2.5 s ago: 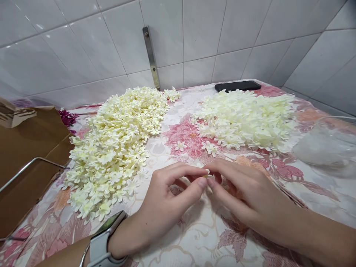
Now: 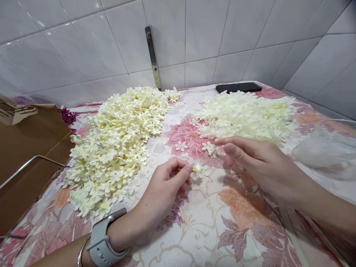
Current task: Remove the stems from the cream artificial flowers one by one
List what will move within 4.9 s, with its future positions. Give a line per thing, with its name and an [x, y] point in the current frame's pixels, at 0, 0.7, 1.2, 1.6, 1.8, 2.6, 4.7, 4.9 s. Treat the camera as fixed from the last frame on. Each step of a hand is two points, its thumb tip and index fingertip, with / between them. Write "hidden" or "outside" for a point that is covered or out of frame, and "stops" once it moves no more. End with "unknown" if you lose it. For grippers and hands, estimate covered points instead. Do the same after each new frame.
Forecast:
cream artificial flower: [199, 171] [208, 172] [209, 173] [210, 175] [212, 175] [214, 179] [199, 169] [199, 169]
left hand: [195, 164]/[192, 176] [206, 182]/[205, 183] [210, 183]/[210, 193] [205, 180]/[211, 179] [208, 182]/[213, 187] [212, 179]/[211, 191] [206, 148]/[203, 139] [208, 148]/[208, 141]
right hand: [220, 143]/[231, 164] [208, 174]/[224, 194] [207, 181]/[243, 205] [207, 181]/[237, 203] [209, 182]/[243, 207] [211, 182]/[231, 207] unknown

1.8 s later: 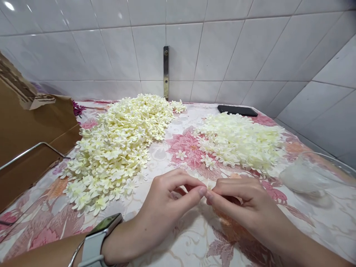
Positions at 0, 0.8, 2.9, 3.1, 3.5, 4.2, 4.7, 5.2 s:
cream artificial flower: [209, 185] [211, 189] [197, 179] [197, 179] hidden hidden hidden hidden
cream artificial flower: [181, 154] [181, 154] hidden hidden hidden hidden hidden [180, 175]
left hand: [207, 190]/[211, 195] [211, 188]/[209, 198] [205, 160]/[203, 151] [208, 160]/[208, 154] [180, 153]/[185, 150] [194, 199]/[195, 201] [189, 196]/[194, 201] [180, 162]/[189, 170]
right hand: [207, 191]/[235, 217] [211, 189]/[225, 216] unknown

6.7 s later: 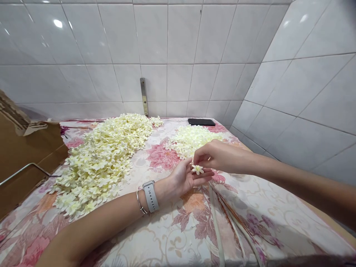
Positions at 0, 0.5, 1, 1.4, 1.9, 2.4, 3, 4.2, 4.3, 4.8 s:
cream artificial flower: [197, 169] [197, 170] [197, 170] [198, 171] [187, 163] [177, 172] [175, 177] hidden hidden [184, 167]
left hand: [196, 161]/[206, 162] [191, 159]/[202, 164] [194, 161]/[204, 162] [197, 162]/[205, 162] [183, 155]/[198, 167] [158, 159]/[166, 164] [158, 161]/[167, 167] stops

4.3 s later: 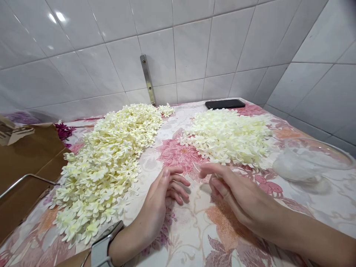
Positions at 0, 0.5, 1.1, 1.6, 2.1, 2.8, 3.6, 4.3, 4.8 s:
cream artificial flower: hidden [212, 175] [205, 184] [205, 181] [213, 182] [211, 183] [211, 184] [199, 198] [201, 202]
left hand: [169, 167]/[183, 173] [171, 166]/[183, 174] [171, 167]/[183, 174] [170, 167]/[183, 174] [170, 168]/[184, 175] [171, 167]/[184, 175] [171, 168]/[185, 176] [197, 186]/[196, 196] [204, 194]/[201, 202]
right hand: [215, 183]/[200, 174] [220, 179]/[199, 171] [212, 185]/[190, 181] [213, 183]/[209, 187] [210, 179]/[220, 189] [211, 178]/[201, 181] [206, 188]/[199, 187] [202, 203]/[190, 195] [215, 204]/[198, 205]

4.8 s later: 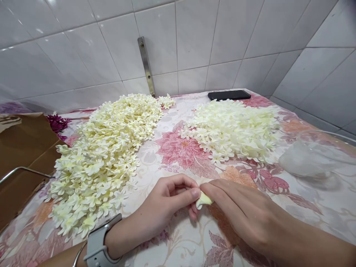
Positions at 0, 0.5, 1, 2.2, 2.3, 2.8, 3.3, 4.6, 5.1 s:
cream artificial flower: [204, 199] [208, 196] [204, 195] [198, 194] [199, 190] [194, 181] [195, 182] [198, 186] [197, 191]
left hand: [207, 190]/[204, 199] [205, 192]/[210, 200] [212, 203]/[217, 203] [199, 184]/[188, 209] [200, 181]/[184, 207] [194, 180]/[187, 199] [191, 179]/[192, 192] [202, 195]/[201, 212] [200, 198]/[191, 218]
right hand: [218, 201]/[199, 200] [203, 196]/[223, 222] [200, 191]/[227, 220] [195, 202]/[209, 207] [199, 193]/[218, 210] [199, 193]/[211, 205] [198, 180]/[206, 193] [214, 196]/[205, 201] [211, 193]/[204, 203]

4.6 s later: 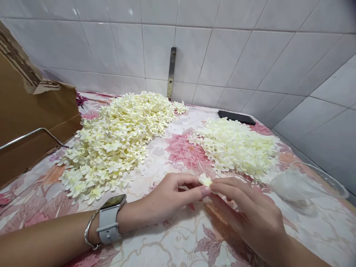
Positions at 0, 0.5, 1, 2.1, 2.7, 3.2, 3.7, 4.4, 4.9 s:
left hand: [209, 187]/[204, 202] [204, 191]/[194, 205] [202, 189]/[192, 205] [196, 182]/[191, 197] [195, 183]/[189, 197] [206, 192]/[203, 204] [198, 182]/[197, 196] [207, 189]/[208, 200] [202, 188]/[203, 195]
right hand: [217, 191]/[210, 193] [215, 189]/[207, 196] [208, 193]/[211, 198] [224, 173]/[228, 172] [225, 173]/[223, 167] [214, 186]/[208, 192] [221, 173]/[218, 166] [207, 186]/[210, 193] [219, 182]/[214, 186]

